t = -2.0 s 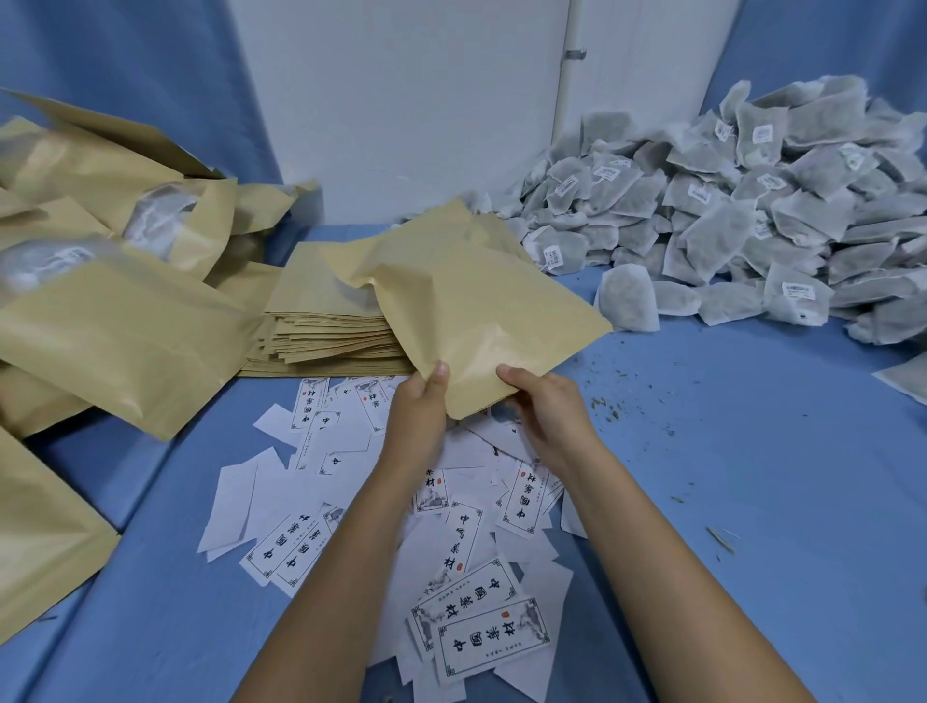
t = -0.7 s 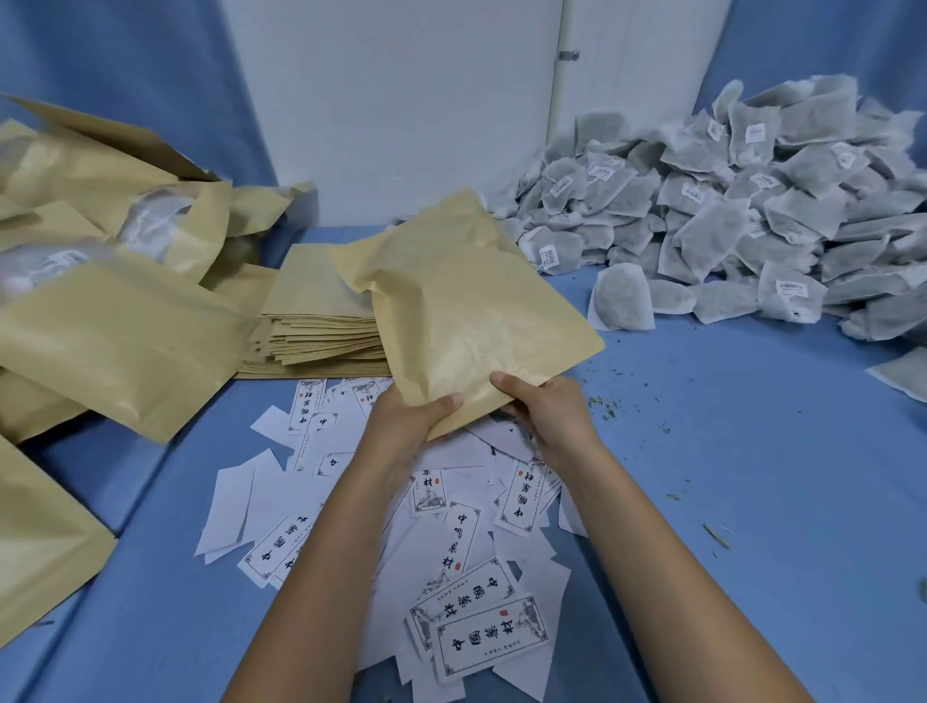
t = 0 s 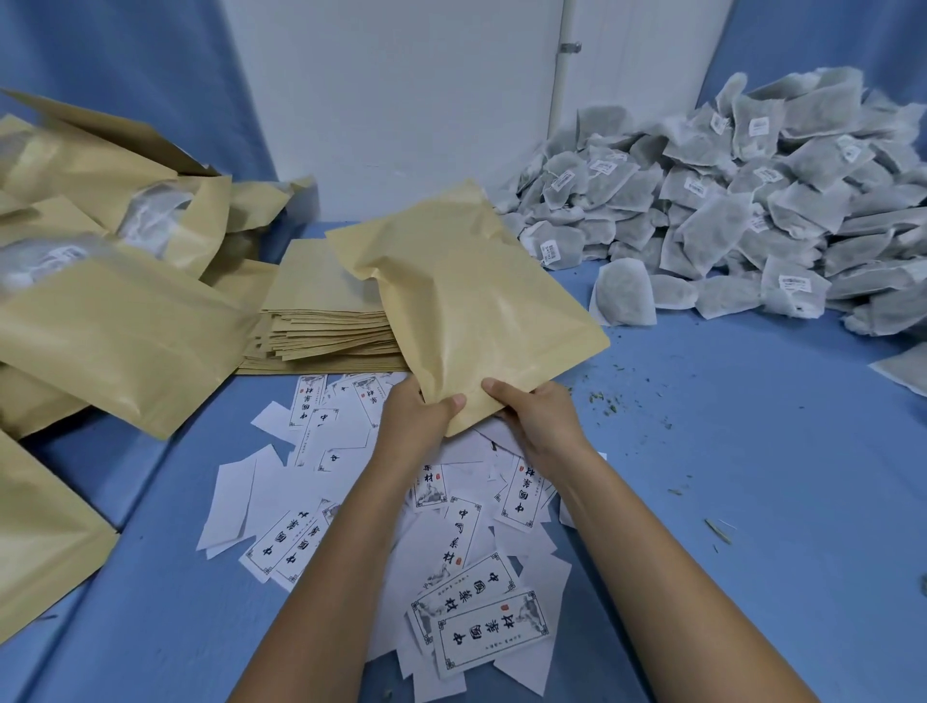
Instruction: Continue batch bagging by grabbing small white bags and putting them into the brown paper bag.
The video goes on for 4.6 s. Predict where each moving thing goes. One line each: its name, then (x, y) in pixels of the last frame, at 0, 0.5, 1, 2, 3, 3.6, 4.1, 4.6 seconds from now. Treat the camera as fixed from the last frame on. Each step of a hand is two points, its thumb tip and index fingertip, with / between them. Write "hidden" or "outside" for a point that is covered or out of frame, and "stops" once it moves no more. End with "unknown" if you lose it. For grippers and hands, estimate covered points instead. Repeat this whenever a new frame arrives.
brown paper pouch: (466, 304) (467, 303) (467, 301) (171, 237) (339, 211) stops
brown paper pouch: (319, 277) (319, 277) (319, 277) (319, 277) (360, 246) (376, 315) (449, 427) (470, 420)
left hand: (459, 396)/(452, 375) (452, 387)/(444, 375) (433, 388)/(431, 368) outside (297, 246)/(298, 256) (404, 388)/(428, 366) (605, 366)/(581, 355) (603, 357)/(569, 336)
right hand: (480, 389)/(496, 404) (515, 370)/(521, 376) (541, 350)/(543, 357) (239, 306)/(205, 291) (337, 304)/(347, 268) (490, 330)/(495, 307) (586, 363)/(549, 354) (596, 348)/(550, 341)

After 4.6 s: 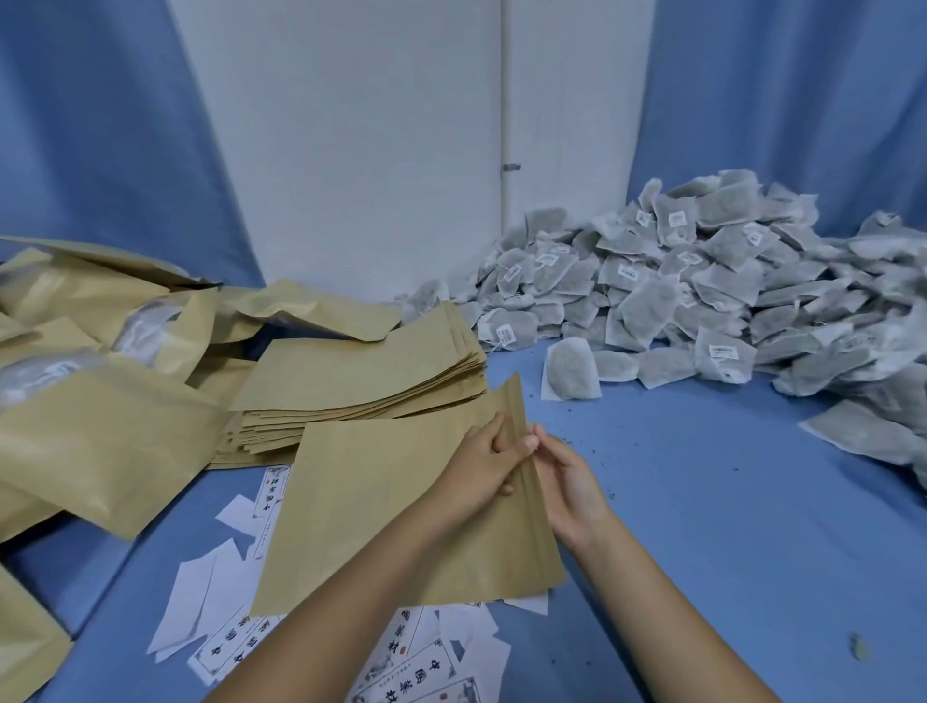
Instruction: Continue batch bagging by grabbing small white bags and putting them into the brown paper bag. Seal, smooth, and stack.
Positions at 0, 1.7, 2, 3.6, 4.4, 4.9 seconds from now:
brown paper pouch: (398, 504) (441, 492) (424, 498) (527, 381) (553, 347) (546, 359)
left hand: (534, 435)/(510, 415) (494, 423)/(502, 433) (507, 407)/(518, 425) (625, 330)/(627, 332) (637, 323)/(644, 319) (632, 322)/(641, 318)
right hand: (525, 428)/(490, 422) (541, 463)/(537, 457) (512, 448)/(497, 452) (636, 342)/(625, 341) (763, 352)/(785, 318) (700, 374)/(721, 352)

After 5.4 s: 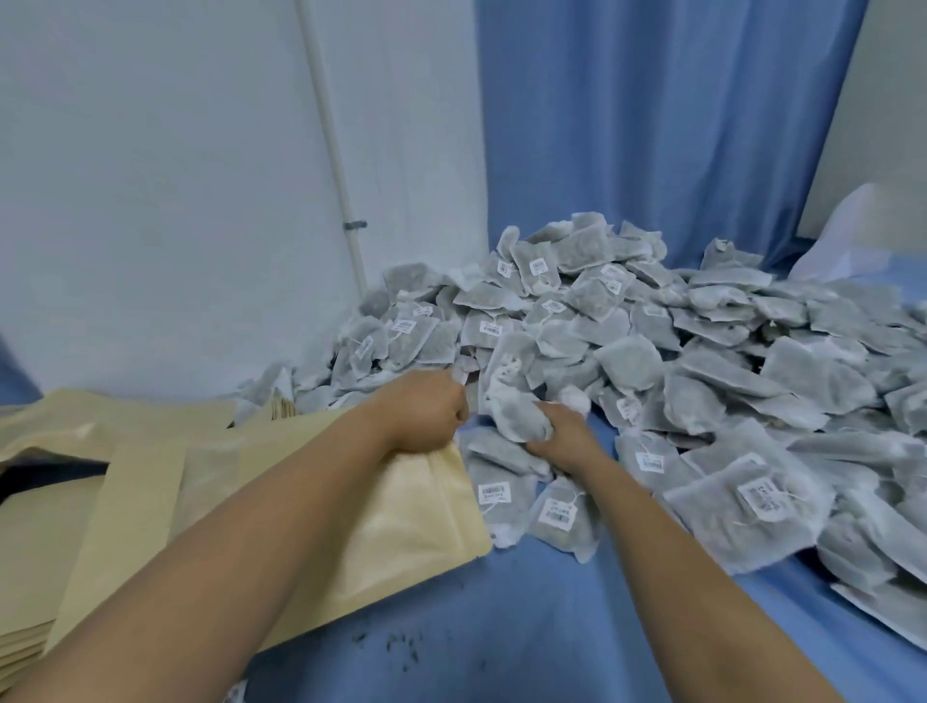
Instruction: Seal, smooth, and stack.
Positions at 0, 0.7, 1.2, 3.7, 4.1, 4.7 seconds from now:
brown paper pouch: (275, 522) (87, 570) (132, 547) hidden hidden outside
left hand: (435, 417)/(435, 416) (267, 407)/(256, 410) (280, 415)/(261, 419) unknown
right hand: (521, 436)/(519, 414) (359, 405)/(372, 355) (320, 428)/(333, 402) outside outside outside

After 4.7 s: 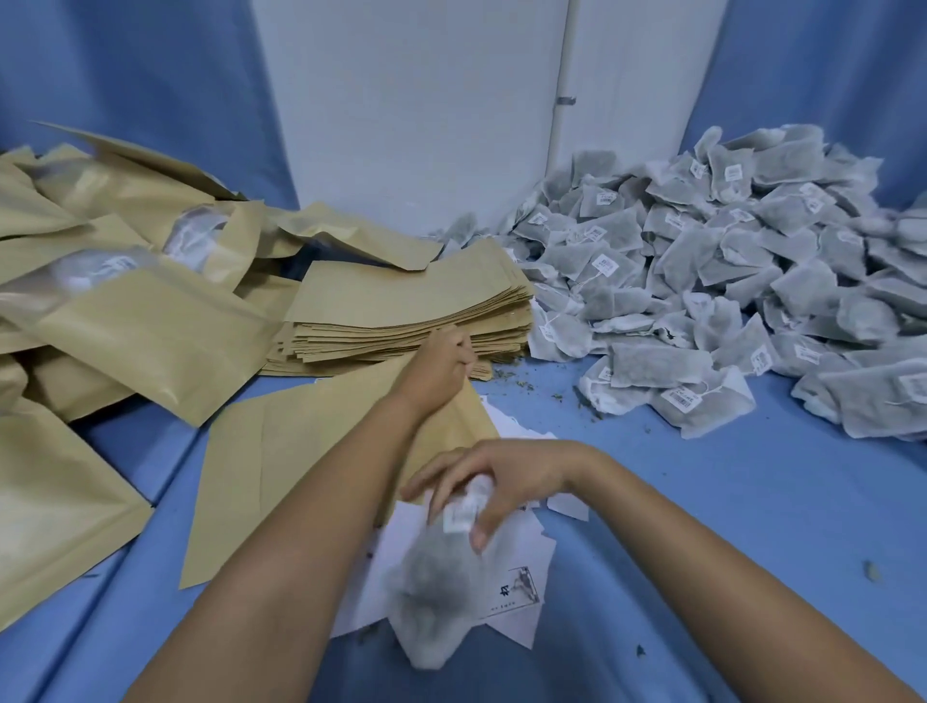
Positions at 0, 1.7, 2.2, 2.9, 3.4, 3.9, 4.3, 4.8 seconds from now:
brown paper pouch: (319, 464) (393, 379) (346, 305) (429, 340) (453, 330) (486, 369) (472, 378) (479, 375)
small white tea bag: (461, 522) (528, 314) hidden hidden hidden hidden hidden hidden
large white tea bag: (432, 594) (507, 276) hidden hidden hidden hidden hidden hidden
handful of white tea bags: (659, 377) (659, 377) (659, 377) (659, 377) (659, 377) (629, 391) (643, 345) (681, 322)
left hand: (452, 368)/(461, 386) (461, 282)/(464, 298) (509, 258)/(516, 271) (575, 313)/(577, 322) (541, 273)/(541, 289) (566, 303)/(568, 308) (552, 310)/(554, 313) (558, 305)/(566, 315)
right hand: (458, 543)/(422, 512) (510, 309)/(506, 299) (500, 337)/(488, 345) unknown

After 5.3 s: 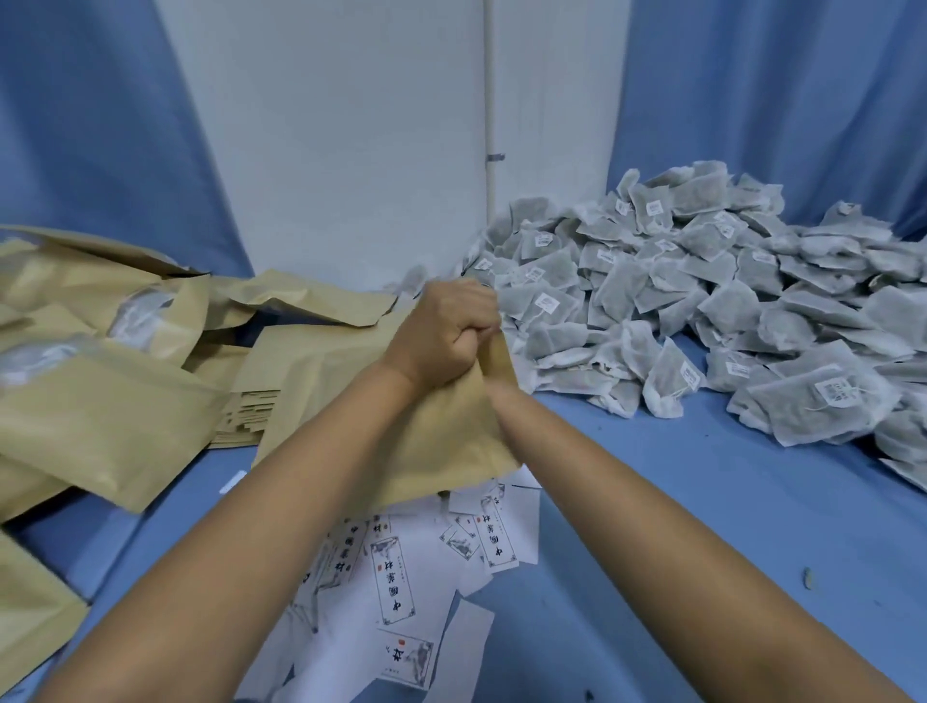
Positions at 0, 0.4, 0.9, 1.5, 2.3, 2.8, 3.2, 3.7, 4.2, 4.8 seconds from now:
brown paper pouch: (391, 420) (318, 416) (327, 429) (331, 442) (315, 291) (401, 358) (405, 367) (392, 372) (397, 365) (408, 362)
left hand: (465, 328)/(464, 341) (327, 297)/(330, 301) (353, 325)/(361, 334) (330, 289)/(343, 301) (439, 311)/(436, 269) (406, 427)/(386, 407) (387, 444)/(327, 390) (393, 447)/(382, 436) (397, 444)/(389, 427) (405, 441)/(396, 423)

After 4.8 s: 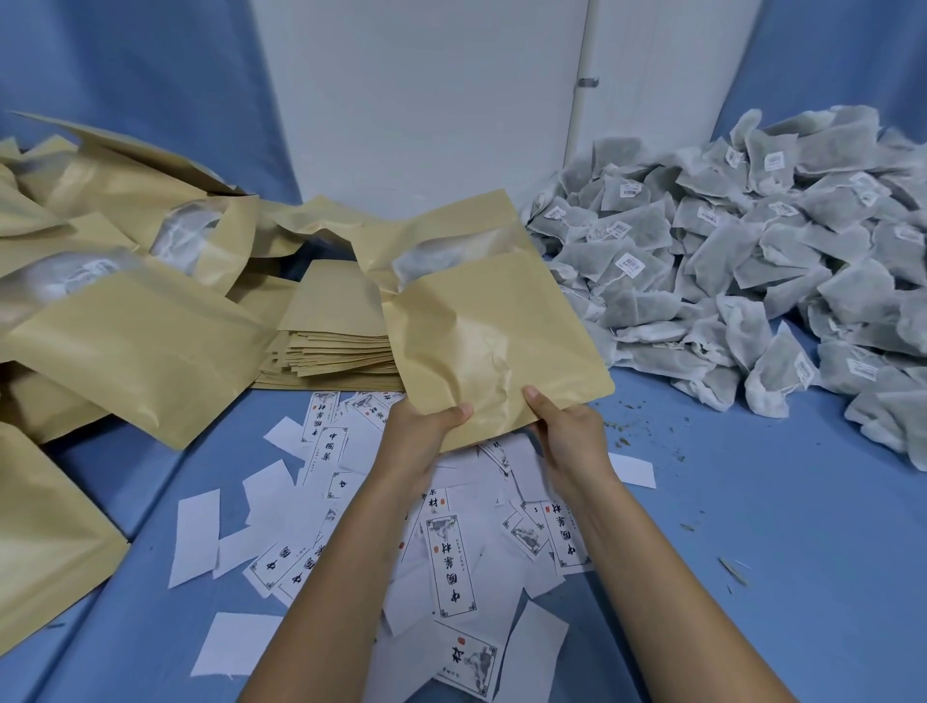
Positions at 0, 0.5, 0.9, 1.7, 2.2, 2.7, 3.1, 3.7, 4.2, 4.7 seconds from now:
brown paper pouch: (481, 319) (485, 311) (494, 326) (480, 311) (479, 331) (473, 327) (428, 264) (213, 247) outside outside
brown paper pouch: (333, 300) (333, 300) (333, 300) (333, 300) (333, 300) (333, 300) (333, 300) (333, 300) (333, 300) (422, 288)
left hand: (470, 410)/(460, 387) (472, 407)/(466, 388) (458, 378)/(476, 392) (464, 379)/(477, 386) (445, 384)/(456, 387) (422, 385)/(427, 387) (344, 318)/(344, 297) (62, 308)/(55, 286) outside (266, 310)/(278, 307)
right hand: (521, 392)/(525, 402) (499, 399)/(494, 413) (479, 412)/(480, 430) (461, 418)/(452, 424) (553, 377)/(564, 395) (561, 383)/(554, 388) (510, 328)/(506, 324) (243, 310)/(259, 307) (5, 129)/outside (331, 323)/(376, 307)

